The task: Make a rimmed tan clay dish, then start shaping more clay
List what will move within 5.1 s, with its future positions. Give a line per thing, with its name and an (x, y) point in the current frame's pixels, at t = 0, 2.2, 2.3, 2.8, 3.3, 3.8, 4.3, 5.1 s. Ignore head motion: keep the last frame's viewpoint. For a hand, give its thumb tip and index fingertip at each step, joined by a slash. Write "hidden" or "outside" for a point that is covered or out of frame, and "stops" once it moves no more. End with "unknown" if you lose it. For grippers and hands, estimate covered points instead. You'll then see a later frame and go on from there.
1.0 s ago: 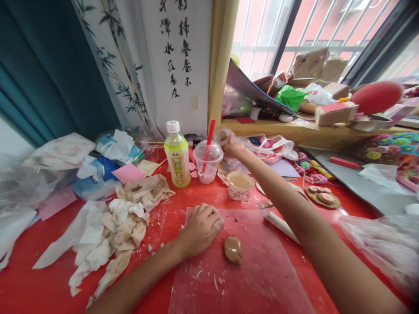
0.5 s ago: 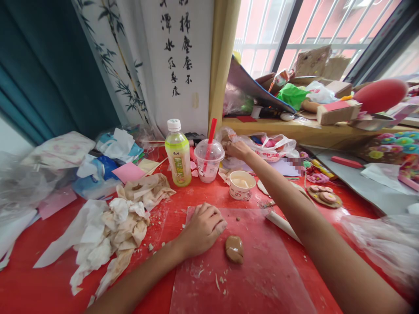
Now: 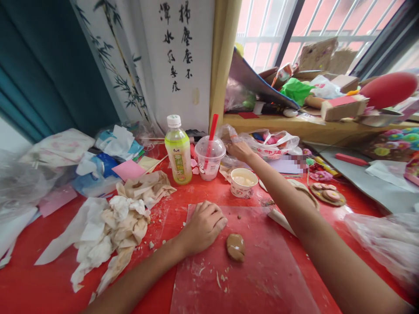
rough tan clay chunk: hidden hidden (236, 123) (246, 184) (237, 230) (243, 235) stops
left hand: (227, 219)/(225, 226) (225, 217)/(225, 225) (225, 218)/(225, 225) (231, 227)/(227, 204) (234, 233)/(239, 225) (243, 244)/(241, 229) (243, 245)/(239, 238) (238, 244)/(245, 225)

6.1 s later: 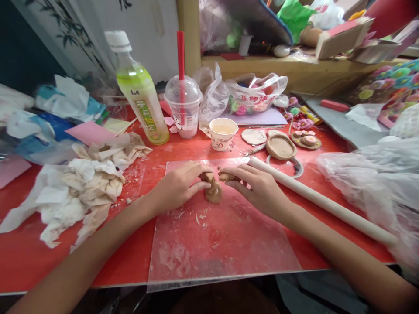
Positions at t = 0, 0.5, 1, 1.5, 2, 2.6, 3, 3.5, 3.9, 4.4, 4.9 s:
rough tan clay chunk: (217, 177) (212, 181) (211, 184) (212, 185) (213, 187) (214, 188) (213, 182) (207, 184) (207, 181) (215, 178) (216, 184)
left hand: (209, 183)/(214, 178) (208, 175)/(210, 175) (205, 177)/(200, 183) (204, 176)/(205, 174) (221, 215)/(212, 166) (219, 207)/(219, 170) (220, 200)/(213, 158) (201, 192)/(203, 182) (208, 190)/(200, 182) (215, 187)/(209, 176) (217, 193)/(214, 181)
right hand: (227, 182)/(218, 175) (222, 193)/(213, 185) (226, 181)/(221, 178) (227, 178)/(220, 171) (224, 196)/(215, 175) (224, 207)/(211, 176) (228, 186)/(220, 158) (218, 195)/(207, 175) (219, 194)/(208, 174) (221, 197)/(218, 159) (220, 204)/(210, 168)

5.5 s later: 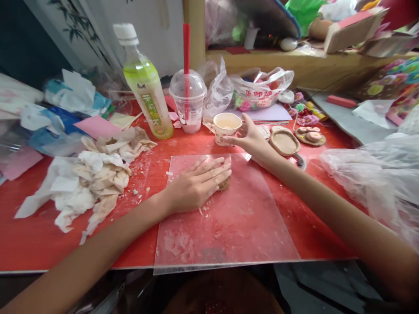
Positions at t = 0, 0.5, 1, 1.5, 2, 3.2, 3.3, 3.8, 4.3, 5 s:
small printed paper cup: (227, 129) (229, 130) (252, 141) (259, 163) (257, 167) (254, 169) (254, 169) (255, 169) (256, 153) (227, 135)
left hand: (215, 187)/(232, 174) (213, 179)/(220, 152) (211, 174)/(215, 158) (211, 174)/(215, 160) (210, 172)/(216, 161) (209, 174)/(218, 164) (209, 174)/(218, 163) (209, 173)/(218, 163) (205, 169)/(215, 162) (197, 162)/(208, 160)
right hand: (224, 140)/(237, 113) (223, 133)/(229, 119) (245, 149)/(251, 127) (251, 172)/(257, 148) (250, 177)/(253, 153) (246, 180)/(249, 156) (246, 181)/(250, 156) (246, 181)/(250, 157) (245, 163)/(256, 138) (221, 139)/(228, 125)

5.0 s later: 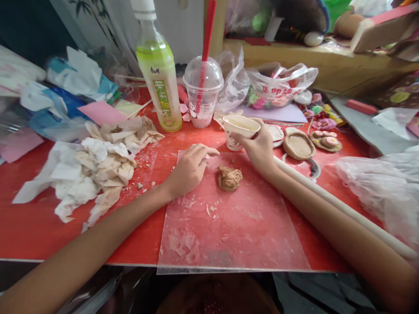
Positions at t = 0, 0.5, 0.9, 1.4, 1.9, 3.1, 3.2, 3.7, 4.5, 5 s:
rough tan clay chunk: (230, 176) (231, 177) (231, 178) (230, 177) (230, 176) (228, 176) (228, 176) (231, 171) stops
left hand: (206, 159)/(218, 157) (214, 175)/(233, 178) (220, 173)/(229, 178) (223, 172)/(227, 180) (223, 171)/(225, 181) (217, 170)/(220, 168) (217, 170)/(220, 168) (219, 167)/(219, 168) (223, 163)/(222, 166) (222, 165)/(219, 163)
right hand: (234, 136)/(242, 121) (237, 140)/(249, 111) (254, 175)/(242, 155) (246, 189)/(230, 173) (246, 188)/(231, 173) (233, 185)/(232, 170) (234, 185)/(232, 170) (242, 170)/(237, 166) (244, 167)/(236, 167) (242, 175)/(232, 164)

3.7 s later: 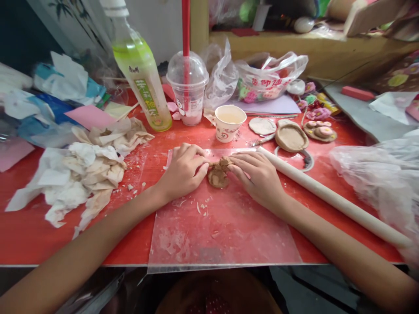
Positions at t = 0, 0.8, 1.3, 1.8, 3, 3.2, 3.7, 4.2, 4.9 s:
white tissue: hidden hidden hidden hidden hidden hidden outside hidden (180, 190)
left hand: (207, 164)/(209, 165) (211, 160)/(211, 163) (210, 163)/(208, 161) (187, 140)/(181, 138) (34, 102)/(27, 115) (44, 105)/(32, 113) (22, 86)/(7, 74) unknown
right hand: (230, 166)/(225, 162) (232, 163)/(225, 163) (232, 171)/(221, 161) (235, 172)/(230, 145) (234, 181)/(225, 158) (232, 186)/(222, 164) (231, 191)/(221, 167) (239, 176)/(232, 152) (240, 178)/(236, 153)

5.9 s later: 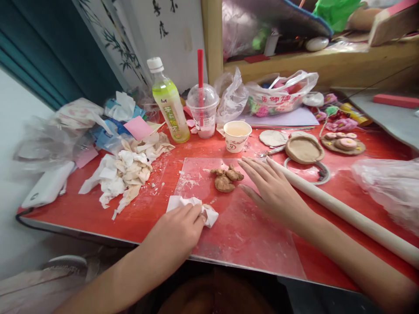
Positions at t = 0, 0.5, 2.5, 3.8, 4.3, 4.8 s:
white tissue: (193, 210) (194, 183) hidden (181, 165) (193, 161) (209, 178)
left hand: (193, 224)/(203, 223) (203, 194)/(206, 196) (165, 153)/(167, 155) (188, 163)/(196, 151) (186, 151)/(201, 150) (213, 168)/(221, 167)
right hand: (242, 186)/(237, 161) (244, 182)/(241, 161) (239, 177)/(233, 168) (240, 176)/(231, 163) (237, 180)/(229, 167) (237, 181)/(230, 168)

